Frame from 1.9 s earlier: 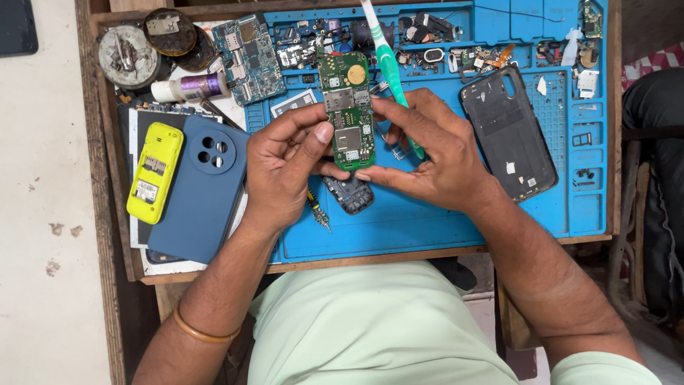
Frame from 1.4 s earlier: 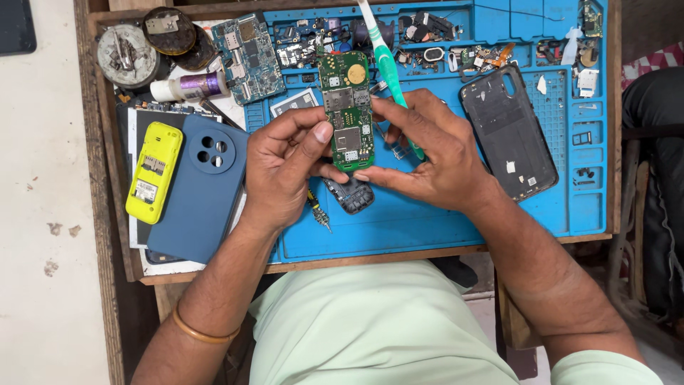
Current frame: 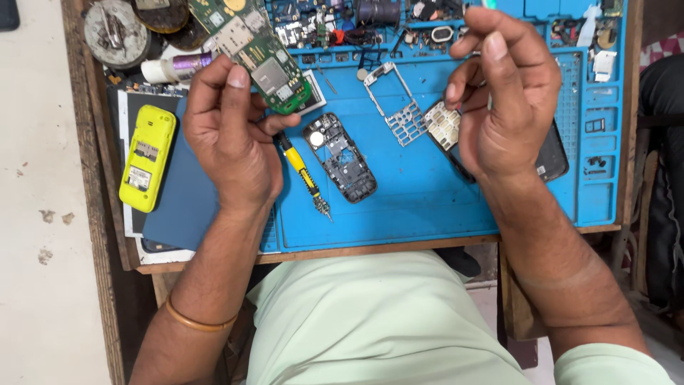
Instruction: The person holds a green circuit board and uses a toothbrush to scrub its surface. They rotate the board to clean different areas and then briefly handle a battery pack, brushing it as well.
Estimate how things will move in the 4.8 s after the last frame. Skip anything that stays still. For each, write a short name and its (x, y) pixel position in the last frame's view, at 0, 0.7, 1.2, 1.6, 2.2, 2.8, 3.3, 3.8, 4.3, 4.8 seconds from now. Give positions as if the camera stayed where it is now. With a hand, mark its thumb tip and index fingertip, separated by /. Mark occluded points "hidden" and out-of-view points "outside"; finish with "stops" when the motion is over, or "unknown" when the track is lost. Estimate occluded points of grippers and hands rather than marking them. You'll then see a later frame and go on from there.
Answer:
green circuit board: (252, 51) (327, 92) (291, 74) (321, 79) (363, 113) (379, 130) (354, 109) (373, 127) (359, 117) (360, 114)
green and white toothbrush: (488, 3) (455, 26) (437, 42) (420, 45) (392, 100) (359, 83) (383, 106) (348, 89) (385, 120) (388, 92)
left hand: (236, 74)/(244, 62) (307, 113)/(313, 95) (274, 99)/(281, 84) (298, 102)/(309, 88) (336, 128)/(346, 115) (355, 144)/(362, 130) (330, 120)/(335, 112) (346, 141)/(350, 130) (336, 130)/(340, 121) (335, 126)/(343, 118)
right hand: (497, 44)/(475, 30) (451, 93)/(440, 86) (430, 102)/(424, 91) (404, 116)/(406, 103) (384, 150)/(390, 136) (390, 145)/(393, 146) (390, 146)/(381, 139) (384, 164)/(388, 158) (388, 153)/(378, 154) (393, 136)/(384, 133)

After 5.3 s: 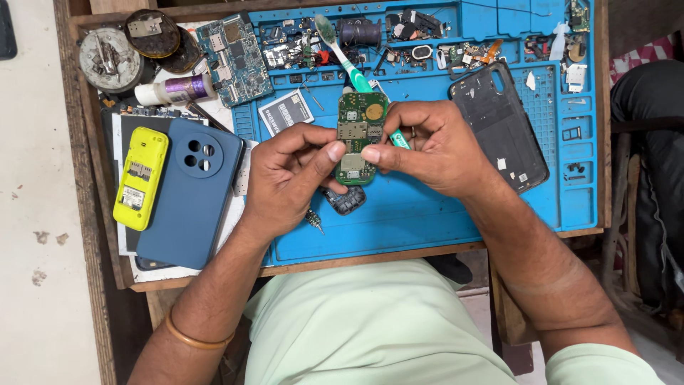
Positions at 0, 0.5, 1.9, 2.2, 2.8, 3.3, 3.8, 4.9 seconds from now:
green circuit board: (359, 138) (355, 133) (364, 141) (360, 137) (336, 119) (349, 127) (360, 140) (357, 141)
green and white toothbrush: (361, 84) (351, 80) (355, 86) (350, 83) (364, 107) (376, 122) (366, 79) (357, 79)
left hand: (336, 151)/(344, 138) (331, 147)/(339, 136) (340, 154)/(347, 143) (337, 150)/(343, 137) (315, 133)/(319, 123) (326, 142)/(331, 134) (337, 151)/(341, 144) (331, 144)/(338, 142)

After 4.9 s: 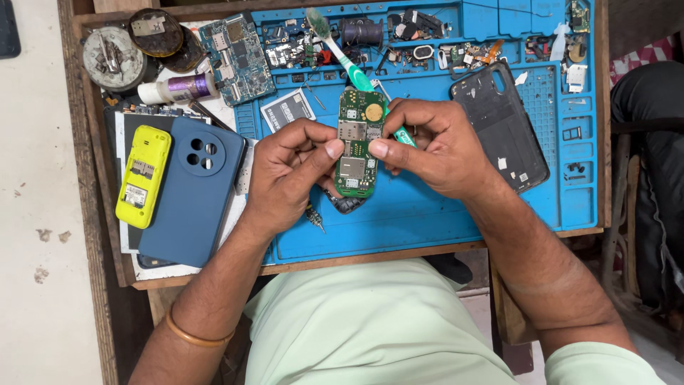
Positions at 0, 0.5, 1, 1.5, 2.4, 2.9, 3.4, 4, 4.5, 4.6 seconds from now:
green circuit board: (359, 142) (368, 160) (356, 158) (361, 156) (362, 169) (362, 175) (363, 171) (363, 173) (336, 146) (317, 135)
green and white toothbrush: (360, 80) (379, 74) (371, 81) (381, 78) (366, 94) (355, 105) (349, 102) (356, 90) (422, 80) (437, 113)
left hand: (334, 146)/(341, 143) (349, 162)/(350, 164) (340, 153)/(341, 156) (346, 157)/(342, 156) (351, 163)/(347, 166) (361, 171)/(357, 165) (357, 165)/(352, 163) (358, 165)/(350, 166) (316, 137)/(314, 138) (298, 130)/(299, 134)
right hand: (378, 149)/(381, 148) (388, 127)/(383, 126) (392, 128)/(379, 127) (395, 145)/(389, 132) (392, 146)/(391, 141) (380, 157)/(375, 155) (380, 142)/(369, 148) (370, 136)/(382, 150) (601, 103)/(481, 151) (631, 130)/(497, 169)

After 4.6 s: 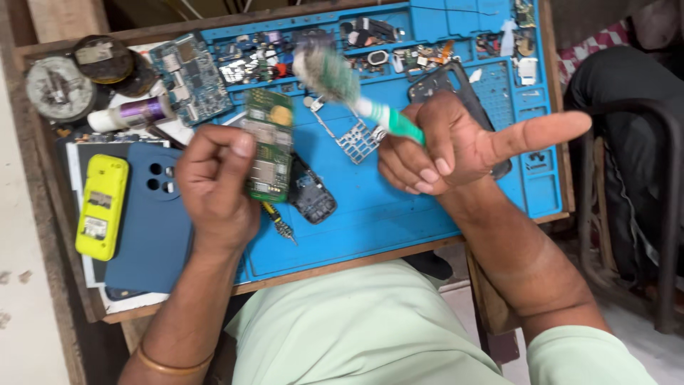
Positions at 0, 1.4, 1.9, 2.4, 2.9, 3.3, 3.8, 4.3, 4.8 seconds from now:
green circuit board: (268, 145) (307, 156) (312, 159) (312, 161) (306, 139) (300, 130) (300, 129) (301, 129) (286, 123)
green and white toothbrush: (382, 114) (325, 67) (328, 69) (326, 69) (325, 71) (317, 76) (314, 77) (315, 76) (310, 101)
left hand: (248, 142)/(250, 146) (288, 160)/(287, 157) (295, 162)/(295, 161) (297, 164)/(299, 160) (281, 156)/(290, 142) (273, 150)/(284, 134) (273, 148)/(284, 131) (277, 152)/(283, 133) (264, 145)/(268, 130)
right hand: (559, 117)/(444, 165) (342, 127)/(338, 128) (341, 127)/(340, 134) (343, 125)/(341, 132) (340, 123)/(333, 129) (332, 134)/(325, 137) (332, 138)/(327, 137) (332, 138)/(327, 137) (327, 156)/(324, 156)

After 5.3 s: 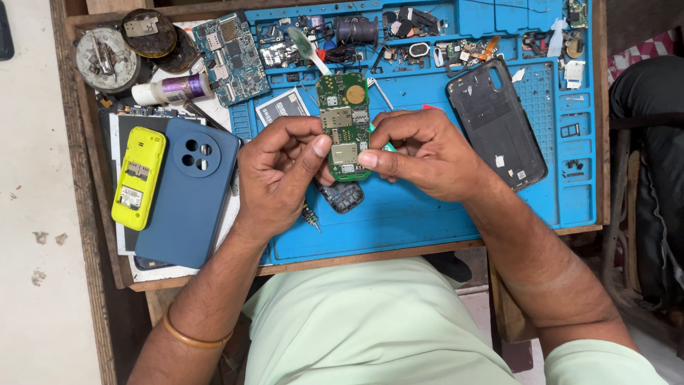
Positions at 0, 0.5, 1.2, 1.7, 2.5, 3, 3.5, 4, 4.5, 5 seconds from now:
green circuit board: (345, 126) (350, 133) (355, 131) (357, 141) (346, 138) (360, 147) (333, 122) (290, 97) (279, 99) (281, 141)
green and white toothbrush: (371, 126) (342, 83) (350, 79) (349, 89) (324, 84) (329, 106) (363, 96) (368, 74) (345, 103) (324, 134)
left hand: (322, 146)/(327, 131) (329, 147)/(333, 134) (332, 146)/(335, 131) (339, 154)/(342, 147) (325, 146)/(333, 147) (340, 157)/(345, 153) (312, 134)/(319, 134) (270, 115)/(285, 110) (257, 110)/(273, 108) (260, 148)/(270, 147)
right hand: (368, 159)/(370, 166) (370, 156)/(370, 153) (375, 147)/(365, 149) (369, 152)/(373, 157) (373, 158)/(365, 167) (367, 162)/(360, 163) (378, 134)/(364, 136) (395, 118)/(396, 57) (381, 119)/(375, 103) (368, 155)/(338, 132)

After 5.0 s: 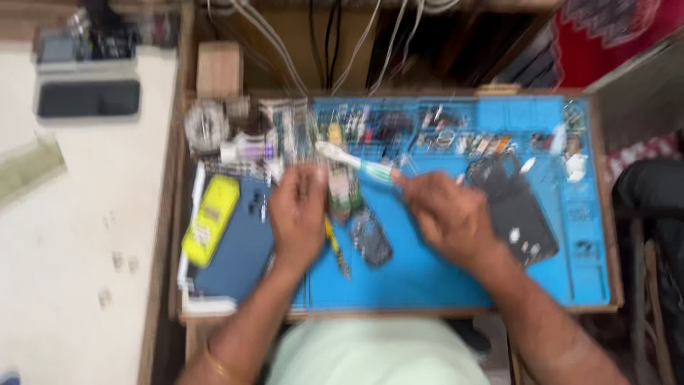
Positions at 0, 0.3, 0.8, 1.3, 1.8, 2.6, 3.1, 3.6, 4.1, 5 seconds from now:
green circuit board: (340, 171) (309, 199) (327, 174) (308, 107) (357, 141) (376, 146) (396, 184) (401, 187) (392, 185) (347, 152)
green and white toothbrush: (379, 171) (350, 210) (363, 162) (378, 157) (394, 144) (450, 137) (400, 138) (402, 138) (417, 145) (406, 144)
left hand: (323, 173)/(329, 175) (294, 204)/(302, 203) (311, 180)/(319, 178) (294, 120)/(302, 121) (339, 148)/(344, 148) (355, 155)/(355, 158) (377, 199)/(383, 193) (376, 193)/(389, 187) (363, 175)/(379, 183) (318, 152)/(336, 150)
right hand: (413, 196)/(394, 172) (389, 230)/(366, 209) (393, 193)/(376, 170) (410, 188)/(398, 163) (424, 176)/(418, 152) (447, 152)/(448, 126) (421, 183)/(415, 183) (426, 181)/(419, 185) (416, 187)/(414, 190) (430, 167)/(425, 145)

